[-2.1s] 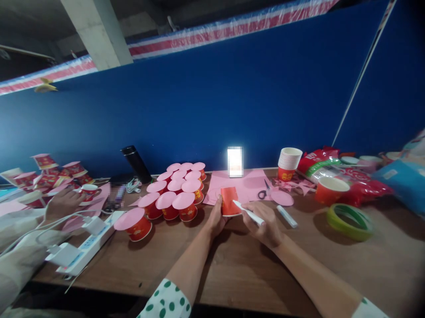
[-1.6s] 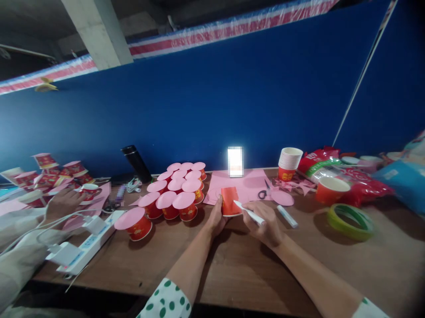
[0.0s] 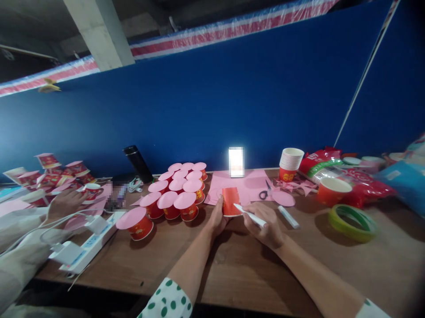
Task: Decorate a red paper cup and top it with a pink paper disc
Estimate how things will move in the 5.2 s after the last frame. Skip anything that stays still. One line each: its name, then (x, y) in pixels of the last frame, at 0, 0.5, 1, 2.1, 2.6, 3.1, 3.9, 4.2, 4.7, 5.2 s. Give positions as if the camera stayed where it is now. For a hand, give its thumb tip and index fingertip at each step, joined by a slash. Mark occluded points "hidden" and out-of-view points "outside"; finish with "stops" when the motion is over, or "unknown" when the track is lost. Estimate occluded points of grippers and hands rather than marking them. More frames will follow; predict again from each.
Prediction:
white marker pen: (250, 215) (250, 215) (251, 216) (251, 213) (254, 210) (253, 202) (251, 202) (254, 200) (253, 200) (257, 198)
left hand: (223, 194)/(235, 195) (224, 194)/(236, 196) (223, 194)/(235, 195) (225, 194)/(236, 195) (221, 194)/(231, 193) (222, 194)/(231, 192) (225, 196)/(230, 192) (228, 199)/(229, 193) (233, 202)/(226, 189) (239, 209)/(227, 190)
right hand: (247, 215)/(242, 212) (247, 215)/(243, 213) (248, 214)/(244, 214) (247, 213)/(244, 212) (251, 210)/(246, 207) (249, 205)/(244, 196) (246, 206)/(241, 197) (249, 204)/(245, 195) (248, 203)/(245, 195) (250, 200)/(250, 190)

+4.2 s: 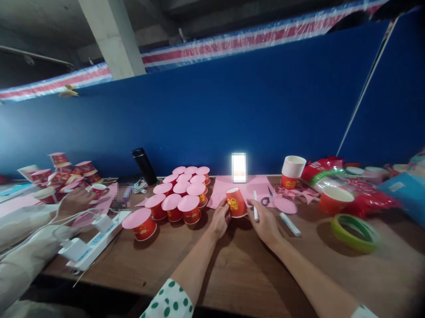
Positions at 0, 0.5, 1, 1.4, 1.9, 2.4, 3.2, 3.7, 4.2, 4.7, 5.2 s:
red paper cup: (236, 202) (238, 204) (239, 205) (245, 205) (242, 210) (245, 211) stops
left hand: (231, 203)/(231, 197) (235, 207)/(228, 194) (241, 214)/(229, 194) (246, 219)/(234, 196) (227, 202)/(236, 201) (236, 210)/(240, 204) (239, 213)/(243, 206) stops
right hand: (250, 209)/(247, 200) (250, 209)/(247, 200) (252, 206)/(252, 196) (251, 205)/(256, 194) (251, 207)/(251, 195) (251, 205)/(252, 195) (250, 207)/(250, 195) stops

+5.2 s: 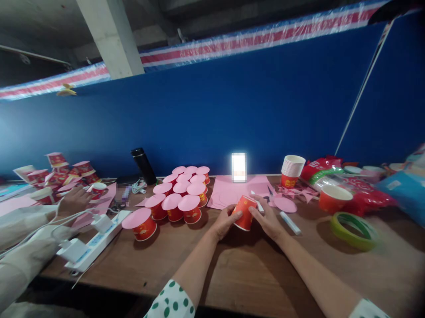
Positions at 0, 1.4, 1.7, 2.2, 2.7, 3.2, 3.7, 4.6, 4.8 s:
red paper cup: (245, 213) (244, 214) (245, 213) (244, 214) (244, 215) (245, 214) (243, 210) (234, 204) (234, 204)
white marker pen: (258, 203) (258, 204) (259, 205) (258, 205) (258, 205) (259, 205) (261, 201) (252, 218) (249, 218)
left hand: (242, 214)/(244, 208) (242, 214)/(245, 208) (242, 213)/(245, 207) (242, 213)/(245, 207) (242, 213)/(245, 207) (242, 213)/(245, 207) (240, 210)/(243, 205) (225, 200)/(232, 203) (226, 200)/(234, 203)
right hand: (250, 207)/(249, 197) (250, 208)/(248, 198) (250, 208)/(248, 198) (250, 208)/(249, 198) (250, 208)/(249, 198) (250, 208)/(249, 198) (251, 206)/(254, 193) (246, 220)/(242, 216) (247, 220)/(241, 214)

